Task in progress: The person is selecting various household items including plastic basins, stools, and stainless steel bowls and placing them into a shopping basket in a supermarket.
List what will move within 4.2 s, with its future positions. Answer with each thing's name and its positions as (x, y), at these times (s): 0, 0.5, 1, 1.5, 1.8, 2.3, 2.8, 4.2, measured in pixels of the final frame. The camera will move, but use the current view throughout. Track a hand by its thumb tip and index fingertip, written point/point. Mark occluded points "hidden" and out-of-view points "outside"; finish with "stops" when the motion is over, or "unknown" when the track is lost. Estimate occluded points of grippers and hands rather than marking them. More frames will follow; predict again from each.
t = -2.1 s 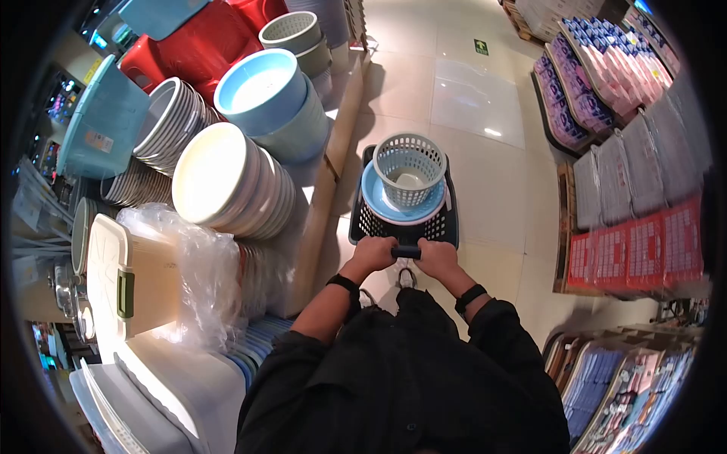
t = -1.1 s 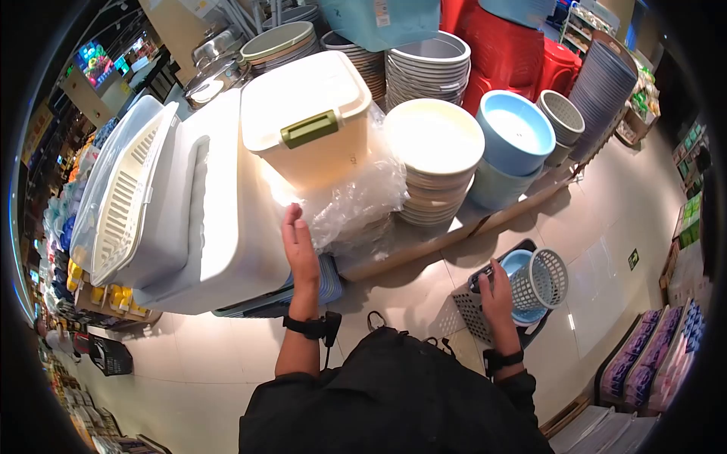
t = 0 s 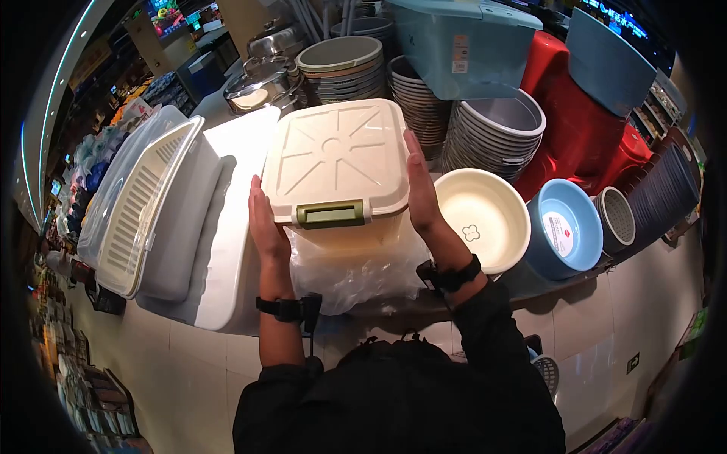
black wheeled shopping basket: (532, 350) (532, 350) (532, 350) (532, 414) (547, 415) (567, 391) (581, 375) (578, 327)
gray-green perforated wastebasket: (544, 376) (544, 376) (544, 376) (537, 387) (547, 386) (567, 371) (584, 356) (594, 328)
light blue plastic basin: (513, 375) (513, 375) (513, 375) (514, 385) (523, 387) (543, 373) (561, 361) (578, 328)
left hand: (252, 191)/(259, 174) (250, 210)/(260, 192) (346, 290)/(351, 284) (487, 393)/(497, 378) (480, 412)/(492, 405) (507, 410)/(507, 403) (533, 399)/(534, 394) (443, 265)/(430, 261)
right hand: (418, 152)/(407, 132) (428, 178)/(425, 151) (497, 363)/(512, 353) (471, 430)/(478, 431) (486, 428)/(491, 428) (512, 423)/(518, 424) (538, 411)/(544, 411) (542, 253)/(539, 243)

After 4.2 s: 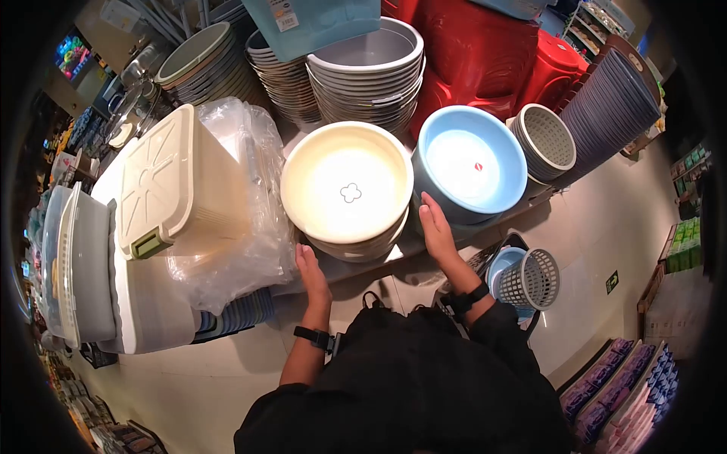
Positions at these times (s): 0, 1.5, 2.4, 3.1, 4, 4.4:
black wheeled shopping basket: (500, 284) (500, 284) (532, 307) (540, 276) (535, 268) (535, 268)
gray-green perforated wastebasket: (530, 279) (530, 279) (554, 286) (565, 261) stops
light blue plastic basin: (509, 280) (509, 280) (537, 297) (551, 264) (558, 258) (558, 258)
left hand: (304, 245)/(300, 240) (338, 257)/(346, 262) (493, 346)/(501, 334) (516, 310)/(517, 306) (553, 243)/(542, 241) (553, 250)/(542, 244)
right hand: (422, 207)/(422, 193) (453, 253)/(449, 245) (502, 350)/(508, 349) (524, 320)/(528, 322) (575, 291)/(574, 298) (567, 284)/(563, 289)

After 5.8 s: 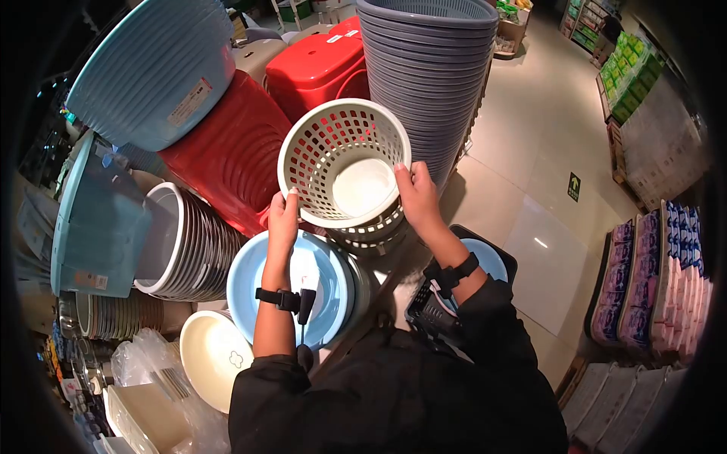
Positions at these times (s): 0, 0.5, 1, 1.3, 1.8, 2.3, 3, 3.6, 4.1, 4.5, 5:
gray-green perforated wastebasket: (344, 165) (360, 186) (473, 169) stops
light blue plastic basin: (479, 267) (479, 267) (479, 267) (470, 276) (463, 279) (459, 280) (469, 261) (451, 280) (387, 273) (384, 274) (380, 270)
left hand: (293, 186)/(299, 191) (320, 196)/(317, 193) (361, 207)/(343, 180) (435, 259)/(426, 241) (434, 285)/(423, 286) (433, 284)/(426, 281) (419, 272)/(411, 265) (383, 343)/(358, 324) (335, 324)/(318, 310) (335, 315)/(315, 303) (332, 312)/(312, 300)
right hand: (398, 164)/(407, 175) (400, 183)/(414, 175) (443, 220)/(448, 214) (500, 285)/(507, 285) (497, 284)/(506, 282) (495, 282)/(501, 280) (525, 268)/(530, 263) (527, 227)/(521, 211) (448, 218)/(443, 203) (446, 236)/(445, 219) (431, 226)/(425, 210)

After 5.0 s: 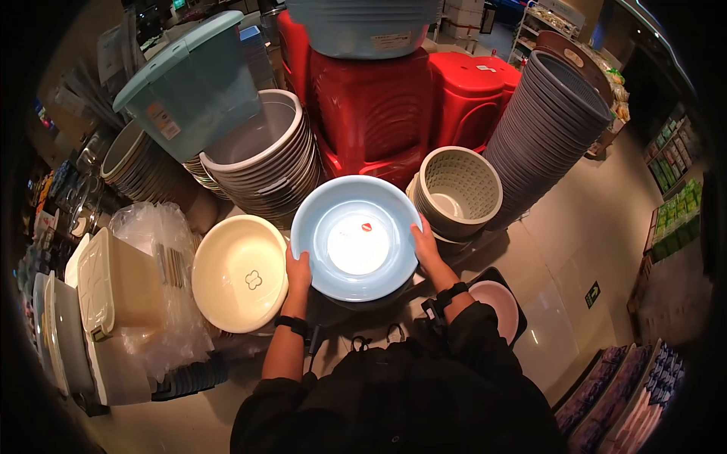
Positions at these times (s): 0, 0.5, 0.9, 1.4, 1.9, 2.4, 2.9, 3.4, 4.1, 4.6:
light blue plastic basin: (357, 238) (337, 230) stops
pink plastic basin: (492, 312) (492, 312) (491, 319) (475, 319) (493, 318) (458, 272) (206, 268) (201, 262) (213, 267) (212, 266)
left hand: (304, 250)/(296, 236) (366, 288)/(359, 261) (430, 287)/(433, 267) (435, 315)/(429, 300) (430, 319)/(425, 303) (375, 314)/(364, 275) (190, 332)/(173, 319) (185, 306)/(170, 295) (187, 296)/(181, 295) (190, 294)/(183, 291)
right hand: (411, 221)/(415, 211) (489, 304)/(488, 302) (502, 352)/(499, 355) (473, 347)/(469, 351) (499, 352)/(498, 351) (518, 324)/(516, 315) (273, 234)/(280, 208) (236, 228)/(244, 206) (234, 229)/(240, 210) (223, 244)/(230, 220)

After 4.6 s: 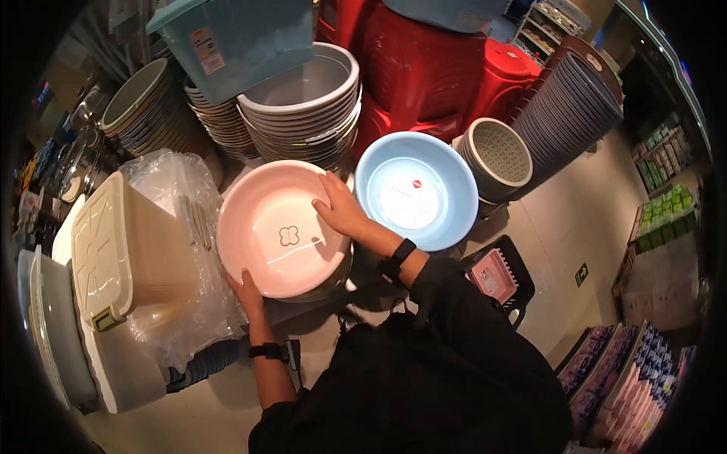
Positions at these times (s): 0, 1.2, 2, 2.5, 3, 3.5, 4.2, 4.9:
black wheeled shopping basket: (498, 281) (504, 288) (526, 272) (538, 259) (545, 250) (552, 241) (568, 233) (584, 216)
pink plastic basin: (284, 229) (266, 216) stops
left hand: (243, 267)/(228, 263) (492, 311)/(499, 302) (517, 298)/(520, 291) (534, 283)/(535, 276) (539, 272)/(539, 266) (544, 260)/(546, 255) (558, 244)/(559, 239) (592, 194)/(589, 188)
right hand: (315, 200)/(323, 172) (504, 332)/(507, 328) (523, 309)/(529, 308) (539, 293)/(544, 292) (544, 284)/(548, 283) (549, 273)/(552, 273) (562, 254)/(564, 254) (580, 228)/(579, 226)

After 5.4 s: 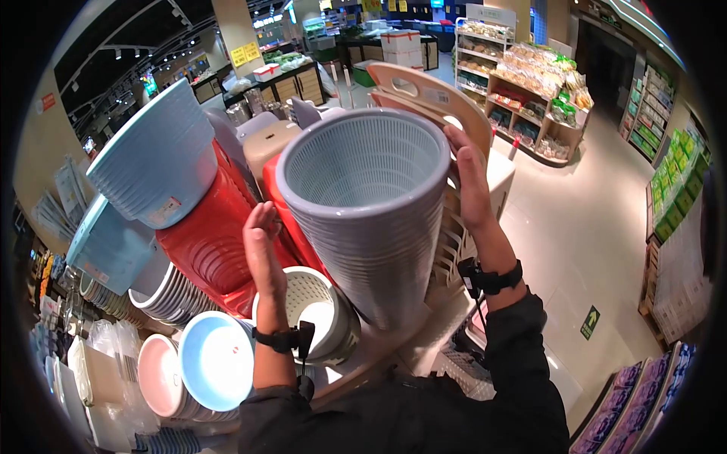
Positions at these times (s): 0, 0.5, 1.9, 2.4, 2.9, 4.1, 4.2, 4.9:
black wheeled shopping basket: (471, 346) (471, 346) (520, 321) (534, 296) (539, 268) (566, 247) (565, 243) (564, 224)
left hand: (254, 228)/(260, 203) (258, 176)/(274, 154) (491, 368)/(492, 356) (504, 334)/(504, 332) (517, 306)/(517, 304) (539, 275)/(537, 273) (539, 272)/(539, 270) (555, 257)/(554, 255)
right hand: (469, 146)/(449, 128) (455, 129)/(429, 118) (506, 371)/(514, 369) (523, 345)/(530, 343) (535, 319)/(540, 317) (552, 288)/(556, 288) (553, 285)/(557, 284) (571, 266)/(573, 264)

